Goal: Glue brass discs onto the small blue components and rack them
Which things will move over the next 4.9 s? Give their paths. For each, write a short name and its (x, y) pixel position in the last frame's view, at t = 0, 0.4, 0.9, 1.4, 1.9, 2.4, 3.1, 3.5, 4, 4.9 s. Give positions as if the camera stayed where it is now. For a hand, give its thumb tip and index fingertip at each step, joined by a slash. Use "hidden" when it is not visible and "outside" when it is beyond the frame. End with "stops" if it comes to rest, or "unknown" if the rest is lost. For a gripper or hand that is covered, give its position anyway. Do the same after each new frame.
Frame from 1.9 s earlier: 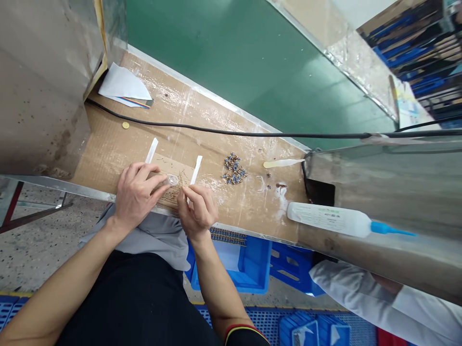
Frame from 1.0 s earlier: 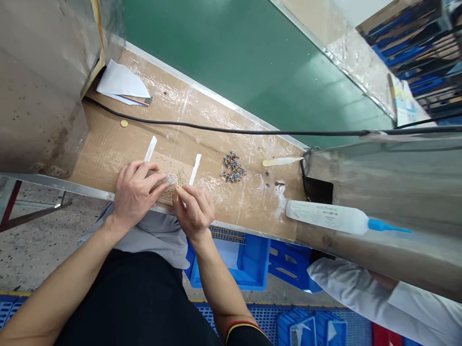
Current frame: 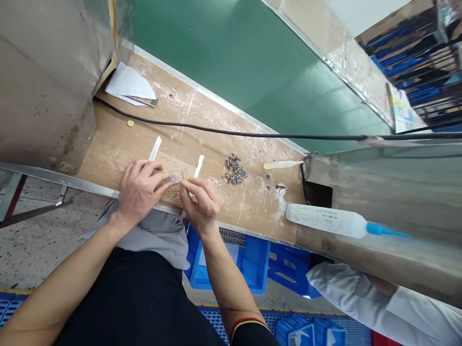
thin wooden pick: (181, 181) (181, 182) (183, 181) (195, 174) (181, 187) (193, 176) stops
right hand: (184, 185)/(179, 184) (182, 189)/(176, 187) (187, 187)/(183, 192) (192, 177)/(192, 178) (181, 193)/(179, 189) (193, 179)/(192, 179) stops

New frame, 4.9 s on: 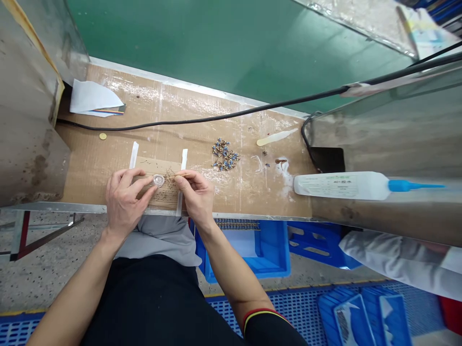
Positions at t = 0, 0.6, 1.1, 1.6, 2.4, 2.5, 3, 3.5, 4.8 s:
thin wooden pick: (175, 176) (171, 178) (165, 187) (160, 186) (162, 185) (162, 185) (164, 183) (163, 180) (164, 176)
right hand: (175, 177)/(174, 177) (172, 180)/(170, 180) (167, 194)/(163, 192) (162, 191)/(156, 192) (164, 190)/(158, 193) (164, 190)/(160, 194) (168, 191)/(162, 197) (167, 184)/(162, 186) (165, 178)/(165, 181)

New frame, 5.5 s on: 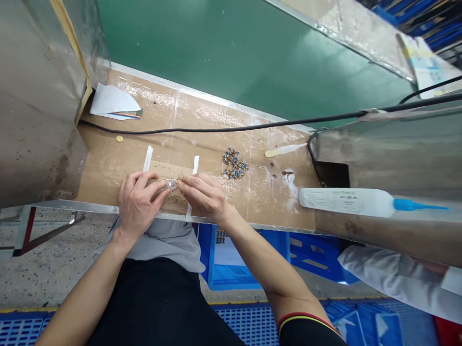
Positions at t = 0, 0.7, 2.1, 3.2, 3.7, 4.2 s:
right hand: (183, 188)/(173, 186) (181, 184)/(178, 186) (187, 183)/(183, 186) (182, 181)/(182, 186) (182, 182)/(182, 187) (179, 177)/(183, 183)

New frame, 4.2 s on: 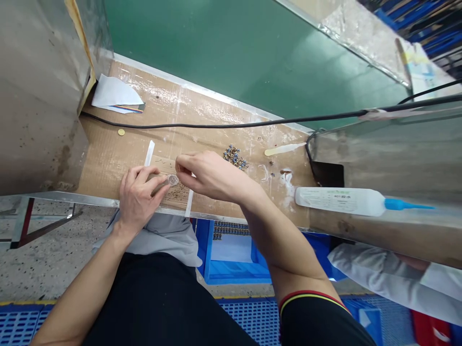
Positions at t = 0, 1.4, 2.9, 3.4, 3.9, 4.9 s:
thin wooden pick: (177, 171) (178, 171) (189, 187) (179, 190) (186, 182) (191, 180)
right hand: (181, 171)/(185, 178) (184, 168)/(190, 173) (189, 189)/(186, 192) (181, 192)/(178, 194) (188, 186)/(185, 188) (194, 183)/(191, 187)

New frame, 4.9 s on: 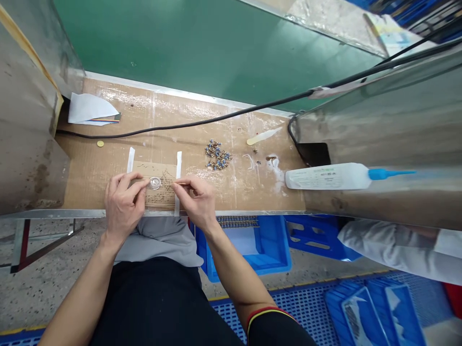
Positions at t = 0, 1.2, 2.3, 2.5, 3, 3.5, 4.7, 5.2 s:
folded white paper packet: (92, 111) (92, 111) (92, 111) (92, 111) (85, 115) (97, 119) (113, 117) (115, 117)
thin wooden pick: (172, 182) (183, 166) (169, 163) (131, 147) (87, 102) (99, 107) (161, 155) (169, 182)
left hand: (144, 186)/(151, 182) (144, 186)/(151, 182) (143, 187)/(149, 182) (126, 181)/(133, 173) (85, 129)/(72, 116) (89, 123)/(89, 117) (100, 119)/(103, 121) (113, 158)/(110, 138)
right hand: (175, 184)/(173, 188) (182, 167)/(181, 169) (173, 168)/(168, 166) (142, 148)/(130, 147) (91, 102)/(85, 108) (100, 109)/(101, 118) (164, 155)/(159, 162) (173, 184)/(167, 185)

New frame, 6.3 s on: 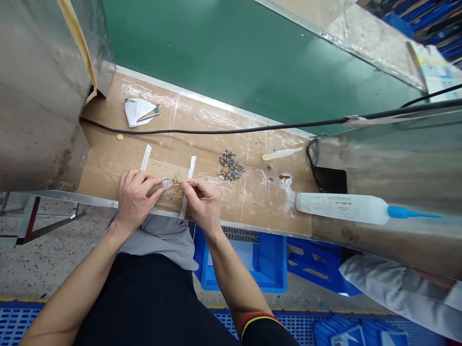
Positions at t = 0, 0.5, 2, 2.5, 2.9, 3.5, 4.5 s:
thin wooden pick: (181, 182) (180, 180) (178, 181) (177, 182) (178, 182) (184, 181) (140, 95)
left hand: (164, 187)/(162, 182) (165, 187)/(163, 182) (166, 186)/(163, 182) (166, 186)/(163, 182) (165, 186)/(163, 182) (164, 187)/(162, 182) (132, 118)/(127, 117)
right hand: (183, 184)/(178, 187) (182, 181)/(179, 186) (179, 179)/(180, 187) (179, 179)/(180, 188) (180, 181)/(179, 188) (192, 176)/(190, 185) (143, 93)/(140, 105)

